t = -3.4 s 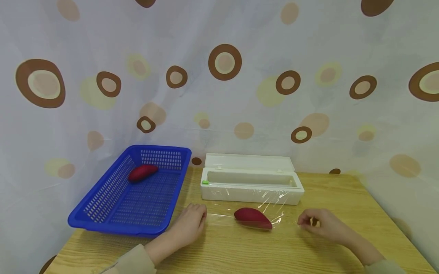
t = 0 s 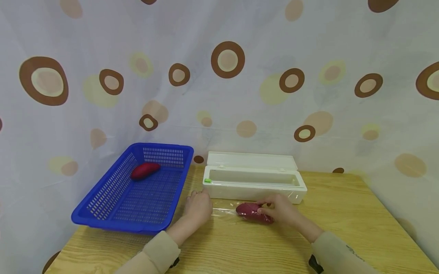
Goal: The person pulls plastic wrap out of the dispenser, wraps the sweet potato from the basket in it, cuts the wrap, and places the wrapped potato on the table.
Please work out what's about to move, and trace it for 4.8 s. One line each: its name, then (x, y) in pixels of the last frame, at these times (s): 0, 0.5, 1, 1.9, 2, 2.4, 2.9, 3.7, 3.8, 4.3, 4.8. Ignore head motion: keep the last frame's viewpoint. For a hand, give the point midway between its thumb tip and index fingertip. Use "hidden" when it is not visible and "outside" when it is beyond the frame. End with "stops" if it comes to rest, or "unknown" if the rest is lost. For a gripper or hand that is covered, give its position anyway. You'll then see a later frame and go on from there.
purple sweet potato: (254, 212) (254, 213) (255, 213) (254, 210) (254, 210) (254, 207) (254, 206) (253, 204) stops
left hand: (213, 197) (240, 203) (253, 207) (252, 204) (252, 203) (253, 202) (253, 204) (252, 201) stops

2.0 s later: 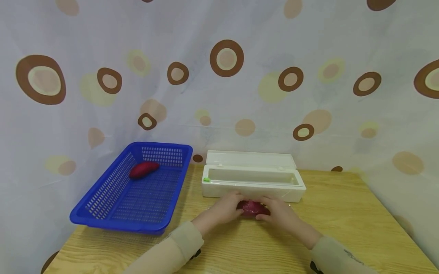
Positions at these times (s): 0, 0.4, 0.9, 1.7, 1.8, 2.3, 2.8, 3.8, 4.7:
clear plastic wrap sheet: (252, 205) (252, 203) (251, 201) (251, 198) (251, 198) (251, 198) (250, 198) (246, 199) (245, 199)
left hand: (251, 202) (252, 200) (252, 203) (251, 200) (252, 199) (252, 198) (251, 197) (221, 175) (214, 175)

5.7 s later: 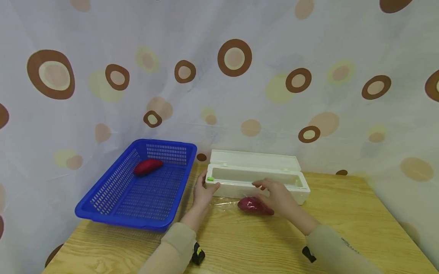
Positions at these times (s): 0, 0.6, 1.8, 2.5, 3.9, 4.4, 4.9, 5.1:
right hand: (257, 188) (235, 171) (218, 174) (215, 178) (221, 178) stops

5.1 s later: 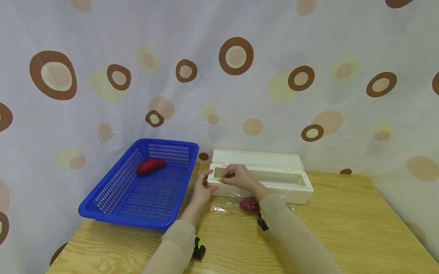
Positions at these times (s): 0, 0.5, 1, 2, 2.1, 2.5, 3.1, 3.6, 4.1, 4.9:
green slide cutter: (219, 179) (219, 179) (221, 179) (227, 180) (227, 179) (227, 179) (232, 180) (250, 182) (256, 182) (274, 184)
right hand: (226, 178) (225, 178) (227, 179) (233, 179) (234, 179) (234, 179) (239, 179) (255, 181) (261, 182) (278, 184)

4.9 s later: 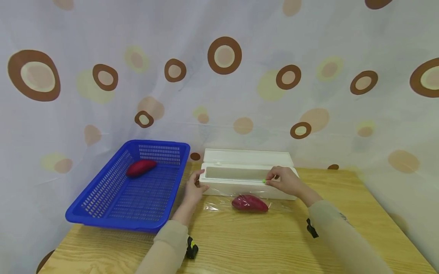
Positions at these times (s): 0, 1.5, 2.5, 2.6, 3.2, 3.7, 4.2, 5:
clear plastic wrap sheet: (248, 199) (248, 199) (248, 199) (248, 199) (248, 199) (254, 201) (255, 203) (253, 206)
green slide cutter: (265, 181) (282, 184) (297, 185) stops
left hand: (212, 176) (212, 177) (212, 176) (212, 177) (212, 175) (213, 177) (214, 181) (210, 194)
right hand: (269, 181) (286, 183) (300, 184) (300, 184) (290, 185) (290, 186) (292, 188) (296, 199)

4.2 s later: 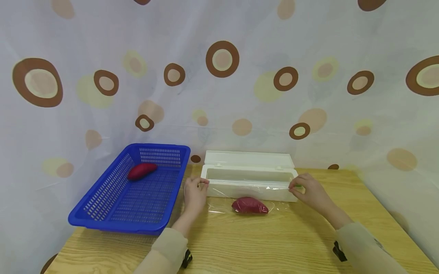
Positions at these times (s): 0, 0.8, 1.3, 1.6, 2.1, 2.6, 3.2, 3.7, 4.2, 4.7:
clear plastic wrap sheet: (248, 199) (248, 206) (249, 208) (249, 210) (246, 212) (241, 212) (243, 211) stops
left hand: (214, 183) (211, 195) (211, 206) (212, 213) (212, 217) (211, 220) (225, 200) (245, 200) (246, 207) (243, 208)
right hand: (292, 188) (296, 199) (297, 206) (297, 209) (275, 202) (254, 205) (253, 206) stops

